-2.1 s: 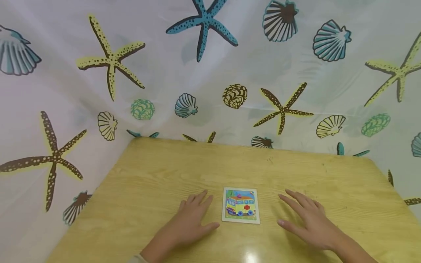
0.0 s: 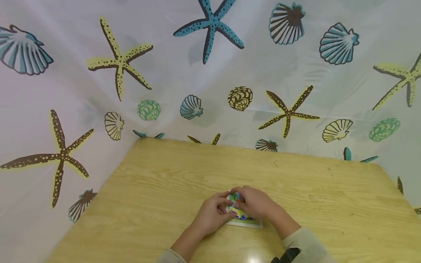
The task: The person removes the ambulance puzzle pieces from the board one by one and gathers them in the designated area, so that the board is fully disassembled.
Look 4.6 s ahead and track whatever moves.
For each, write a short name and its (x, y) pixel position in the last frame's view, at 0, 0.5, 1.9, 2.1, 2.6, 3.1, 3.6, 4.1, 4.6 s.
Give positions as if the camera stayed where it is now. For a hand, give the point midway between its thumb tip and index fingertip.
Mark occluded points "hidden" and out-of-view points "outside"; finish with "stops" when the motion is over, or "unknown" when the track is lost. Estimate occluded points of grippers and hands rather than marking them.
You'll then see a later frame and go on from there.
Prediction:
green and blue corner puzzle piece: (234, 197) (234, 196) (257, 193) (263, 193) (269, 196) (271, 198) stops
right hand: (219, 191) (219, 192) (242, 184) (249, 184) (254, 187) (248, 182) (229, 188) (227, 192) (227, 192)

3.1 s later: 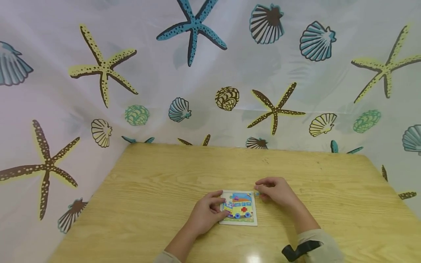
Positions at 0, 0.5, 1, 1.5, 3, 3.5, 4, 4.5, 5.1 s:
blue and orange edge puzzle piece: (237, 197) (237, 197) (238, 196) (238, 196) (242, 193) (251, 190) (263, 189) (275, 191) (276, 194)
right hand: (240, 181) (221, 188) (220, 191) (219, 192) (228, 185) (237, 180) (250, 179) (257, 182) (259, 188)

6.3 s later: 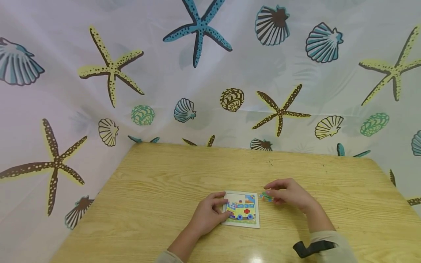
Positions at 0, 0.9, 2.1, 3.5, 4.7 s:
right hand: (249, 184) (233, 194) (233, 198) (231, 198) (234, 193)

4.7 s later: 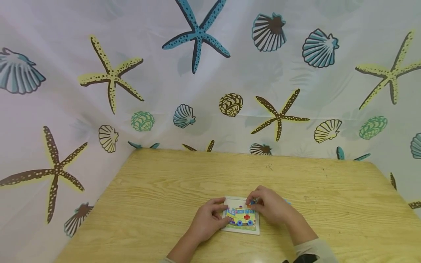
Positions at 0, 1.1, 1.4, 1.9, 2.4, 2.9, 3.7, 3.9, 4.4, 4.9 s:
blue corner puzzle piece with orange patch: (253, 202) (272, 196) (280, 199) (292, 199) (299, 202) (300, 205) stops
right hand: (234, 198) (255, 185) (262, 188) (274, 190) (281, 192) (282, 195) (274, 184) (271, 180) (262, 181) (251, 186)

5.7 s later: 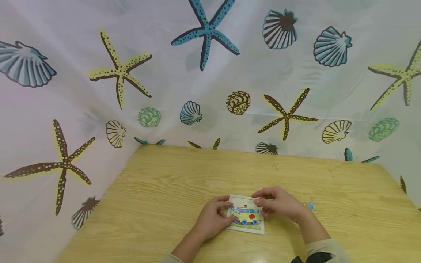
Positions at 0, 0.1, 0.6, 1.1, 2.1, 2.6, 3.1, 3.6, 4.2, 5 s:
puzzle piece with ambulance windshield: (236, 210) (236, 210) (236, 210) (236, 210) (237, 209) (246, 206) (258, 204) (272, 207) (272, 213) (273, 214)
right hand: (238, 192) (236, 193) (227, 200) (226, 201) (227, 199) (235, 194) (246, 193) (258, 198) (257, 202) (254, 199)

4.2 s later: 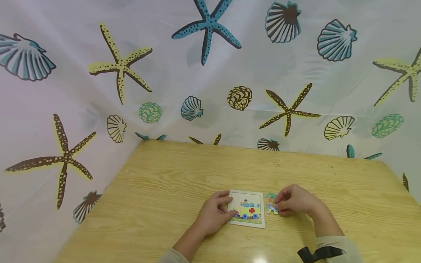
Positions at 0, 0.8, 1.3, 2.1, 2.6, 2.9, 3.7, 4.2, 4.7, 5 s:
yellow puzzle piece with blue windows: (245, 207) (245, 207) (245, 207) (245, 207) (245, 207) (246, 207) (246, 206) (249, 204) (250, 201) (252, 199)
right hand: (257, 198) (255, 195) (245, 190) (234, 190) (233, 193) (233, 194) (233, 193) (236, 193) (237, 189) (240, 188)

